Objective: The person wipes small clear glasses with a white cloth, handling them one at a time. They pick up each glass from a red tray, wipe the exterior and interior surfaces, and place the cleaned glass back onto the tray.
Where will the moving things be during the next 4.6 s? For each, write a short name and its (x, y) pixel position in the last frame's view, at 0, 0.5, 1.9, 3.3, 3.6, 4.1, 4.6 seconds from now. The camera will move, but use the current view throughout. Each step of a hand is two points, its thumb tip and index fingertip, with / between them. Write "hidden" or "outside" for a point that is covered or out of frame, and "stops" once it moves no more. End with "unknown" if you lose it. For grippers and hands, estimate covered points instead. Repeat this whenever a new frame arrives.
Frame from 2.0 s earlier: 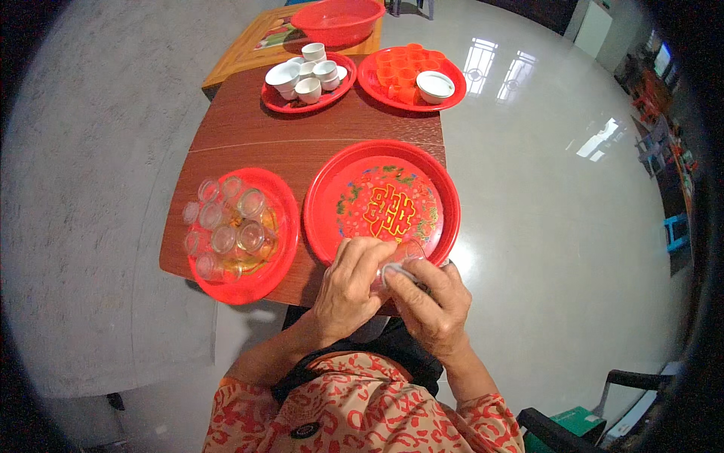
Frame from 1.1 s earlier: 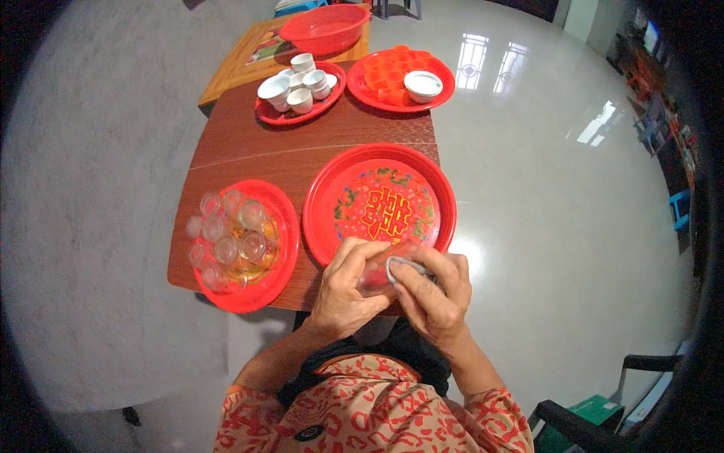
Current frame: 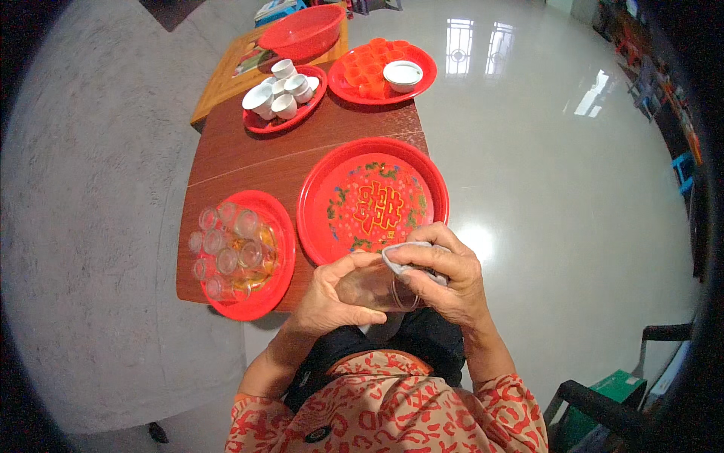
clear drinking glass: (379, 288) (372, 279) (370, 287) (379, 280) (371, 275) stops
small white cloth: (414, 259) (423, 265) (419, 266) (431, 286) (423, 293) (423, 288) (423, 295)
left hand: (384, 320)/(389, 259) (382, 315)/(379, 255) (384, 318)/(376, 260) (390, 306)/(378, 251) (387, 301)/(373, 247) (388, 297)/(372, 248) (386, 292)/(369, 245)
right hand: (402, 277)/(394, 253) (409, 274)/(407, 248) (400, 271)/(401, 251) (424, 286)/(420, 270) (409, 296)/(411, 278) (406, 287)/(408, 273) (407, 293)/(411, 281)

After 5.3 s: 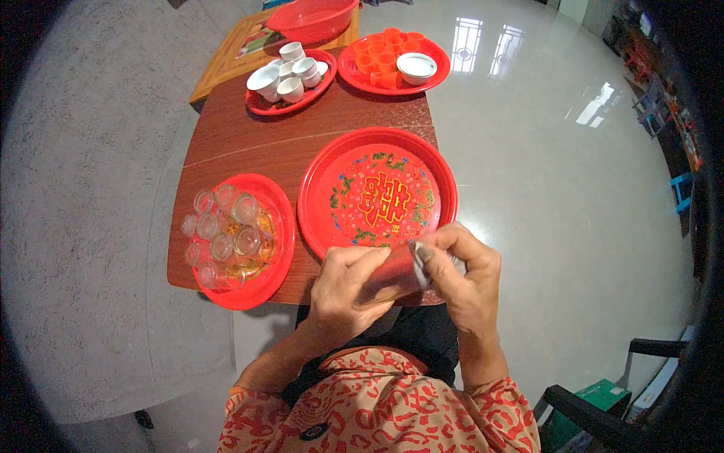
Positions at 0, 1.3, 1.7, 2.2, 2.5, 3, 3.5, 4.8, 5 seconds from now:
clear drinking glass: (393, 273) (378, 268) (398, 256) (405, 255) (382, 246) (392, 249) (386, 249) (395, 271) (398, 276)
small white cloth: (433, 265) (426, 277) (425, 263) (437, 274) (410, 257) (398, 261) (398, 251) (410, 257) (405, 254)
left hand: (395, 287)/(388, 247) (390, 302)/(382, 243) (404, 287)/(392, 228) (399, 293)/(355, 240) (397, 274)/(399, 262) (383, 277)/(396, 263) (381, 275)/(390, 271) (384, 300)/(394, 295) (385, 303)/(395, 298)
right hand: (422, 256)/(422, 250) (409, 299)/(410, 273) (406, 280)/(412, 236) (400, 280)/(420, 230) (387, 270)/(409, 229) (386, 280)/(386, 259) (390, 271)/(385, 246) (412, 271)/(401, 248) (411, 268)/(397, 246)

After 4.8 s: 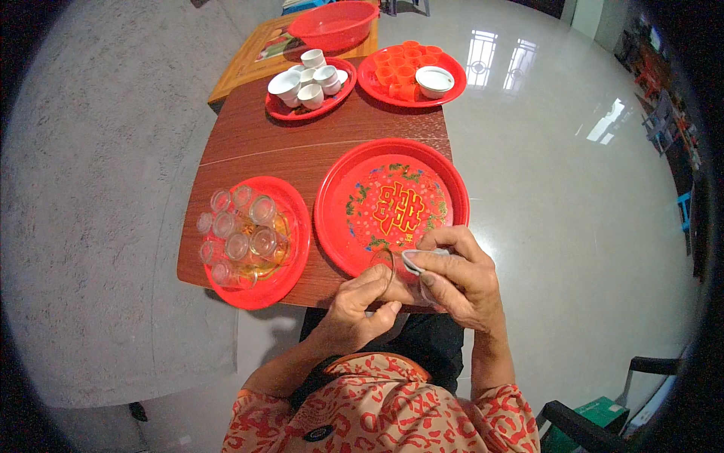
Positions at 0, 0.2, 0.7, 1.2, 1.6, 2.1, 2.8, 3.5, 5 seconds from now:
clear drinking glass: (407, 277) (410, 282) (412, 283) (415, 299) (399, 268) (402, 287) (397, 281) (401, 265) (405, 272)
small white cloth: (423, 264) (419, 262) (408, 291) (419, 280) (414, 287) (436, 278) (425, 275) (429, 275) (418, 267)
left hand: (395, 305)/(405, 301) (396, 308)/(406, 304) (401, 313)/(406, 309) (403, 329)/(405, 324) (393, 297)/(392, 301) (386, 306)/(384, 309) (386, 302)/(387, 304) (393, 290)/(400, 283) (404, 304)/(407, 295)
right hand: (424, 278)/(415, 255) (423, 275)/(411, 253) (411, 305)/(402, 285) (421, 282)/(405, 267) (408, 302)/(402, 283) (430, 277)/(419, 262) (422, 287)/(414, 268) (415, 290)/(416, 272) (411, 286)/(406, 263)

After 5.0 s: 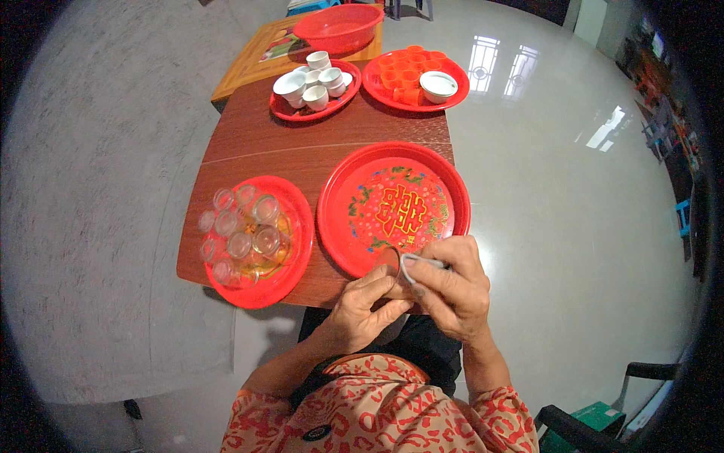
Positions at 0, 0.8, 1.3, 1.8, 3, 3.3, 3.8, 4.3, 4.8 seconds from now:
clear drinking glass: (407, 273) (417, 292) (404, 274) (400, 265) (402, 264) (408, 272) (412, 263) (413, 274) (412, 266)
small white cloth: (421, 267) (424, 270) (435, 283) (449, 268) (452, 276) (456, 276) (459, 267) (452, 270) (436, 288)
left hand: (406, 304)/(409, 295) (411, 321)/(416, 310) (397, 299)/(401, 291) (393, 288)/(399, 287) (386, 280)/(399, 277) (397, 292)/(407, 291) (404, 289)/(414, 282) (408, 300)/(417, 292) (406, 293)/(415, 283)
right hand: (414, 286)/(410, 263) (426, 273)/(413, 259) (421, 297)/(424, 279) (447, 277)/(441, 251) (438, 290)/(443, 273) (449, 273)/(448, 257) (443, 279)/(451, 256) (445, 282)/(441, 261) (417, 306)/(418, 290)

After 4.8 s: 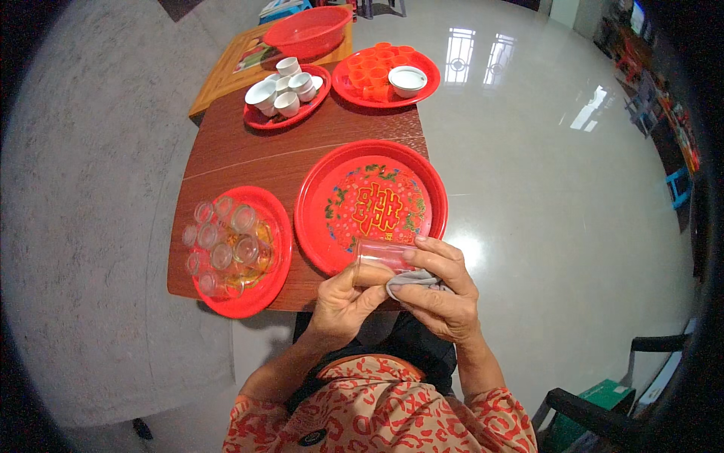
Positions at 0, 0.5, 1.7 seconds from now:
small white cloth: (414, 283) (409, 261) (393, 266)
left hand: (384, 290)/(392, 280) (397, 303)/(404, 295) (391, 299)/(396, 283)
right hand: (396, 303)/(395, 287) (410, 274)/(403, 257) (388, 283)/(382, 263)

